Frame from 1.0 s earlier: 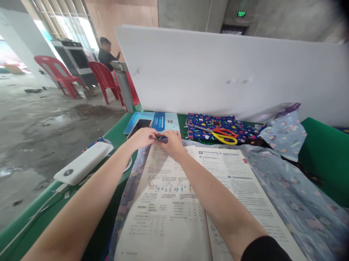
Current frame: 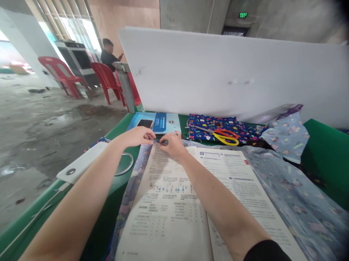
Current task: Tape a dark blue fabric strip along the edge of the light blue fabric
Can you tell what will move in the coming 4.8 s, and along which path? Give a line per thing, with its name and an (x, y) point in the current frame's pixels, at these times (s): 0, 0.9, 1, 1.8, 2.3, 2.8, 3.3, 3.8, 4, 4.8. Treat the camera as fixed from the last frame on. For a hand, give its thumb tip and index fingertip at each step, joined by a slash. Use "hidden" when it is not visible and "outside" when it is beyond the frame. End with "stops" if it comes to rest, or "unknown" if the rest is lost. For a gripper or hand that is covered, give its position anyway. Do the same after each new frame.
left hand: (154, 142)/(155, 139) (151, 144)/(154, 142) (151, 144)/(154, 142) (153, 144)/(158, 140) (151, 141)/(157, 137) (154, 139)/(159, 133) (160, 140)/(158, 140) (158, 139)/(157, 140) stops
right hand: (159, 144)/(159, 145) (158, 144)/(161, 142) (157, 143)/(159, 141) (175, 131)/(173, 135) (195, 125)/(206, 124) (160, 140)/(160, 140) stops

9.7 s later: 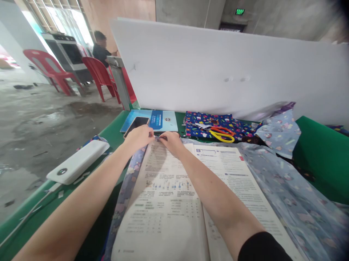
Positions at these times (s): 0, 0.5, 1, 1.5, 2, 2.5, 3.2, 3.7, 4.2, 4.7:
left hand: (153, 137)/(152, 138) (156, 135)/(156, 136) (156, 134)/(156, 136) (156, 133)/(158, 131) (156, 140)/(156, 136) (158, 146)/(159, 138) (157, 147)/(157, 136) stops
right hand: (160, 139)/(158, 140) (159, 140)/(158, 139) (158, 141)/(157, 138) (166, 132)/(166, 135) (183, 130)/(181, 134) (182, 133)/(181, 136) (191, 144)/(190, 143) (191, 143)/(193, 147) (187, 143)/(190, 146) (187, 145)/(189, 148)

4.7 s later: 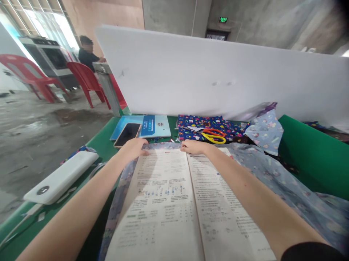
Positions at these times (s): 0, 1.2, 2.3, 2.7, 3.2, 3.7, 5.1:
right hand: (180, 150)/(183, 152) (200, 146)/(203, 150) (194, 146)/(200, 149) (194, 147)/(200, 149) (182, 146)/(182, 142) (185, 146)/(186, 146) (187, 150)/(183, 151)

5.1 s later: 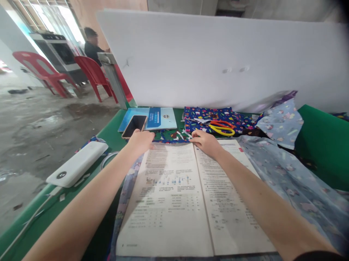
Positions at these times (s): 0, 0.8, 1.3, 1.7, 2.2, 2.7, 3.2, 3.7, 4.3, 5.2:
left hand: (153, 146)/(152, 141) (154, 146)/(149, 143) (151, 144)/(151, 147) (151, 145)/(152, 147) (153, 147)/(151, 143) (153, 146)/(149, 146) (173, 156)/(172, 143) (167, 156)/(161, 143) (161, 154)/(155, 142) (159, 154)/(153, 141)
right hand: (193, 141)/(189, 143) (194, 142)/(191, 144) (184, 141)/(190, 141) (184, 143)/(172, 138) (181, 148)/(172, 147) (174, 153)/(173, 156) (174, 153)/(172, 152) (175, 152)/(174, 153) (176, 151)/(174, 153) (175, 152)/(176, 152)

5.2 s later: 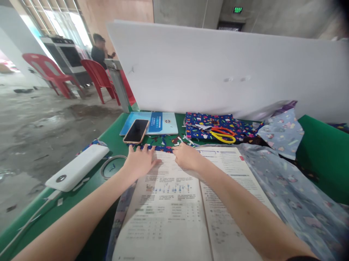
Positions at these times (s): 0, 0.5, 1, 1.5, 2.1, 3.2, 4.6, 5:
roll of thin white tape: (115, 167) (115, 167) (115, 167) (115, 167) (115, 167) (115, 167) (140, 146) (167, 153)
large light blue patterned fabric with dark blue reverse side: (285, 184) (284, 185) (282, 182) (282, 183) (283, 185) (284, 187) (292, 195) (292, 195)
left hand: (159, 159)/(154, 146) (158, 159)/(153, 146) (158, 158)/(155, 146) (158, 159)/(156, 147) (158, 155)/(157, 148) (161, 158)/(156, 146) (141, 156)/(135, 157) (172, 164)/(172, 165)
right hand: (176, 157)/(176, 157) (180, 157)/(175, 157) (181, 157)/(175, 153) (183, 158)/(176, 155) (181, 157)/(178, 157) (181, 158)/(179, 157) (169, 154)/(166, 154) (176, 143)/(170, 153)

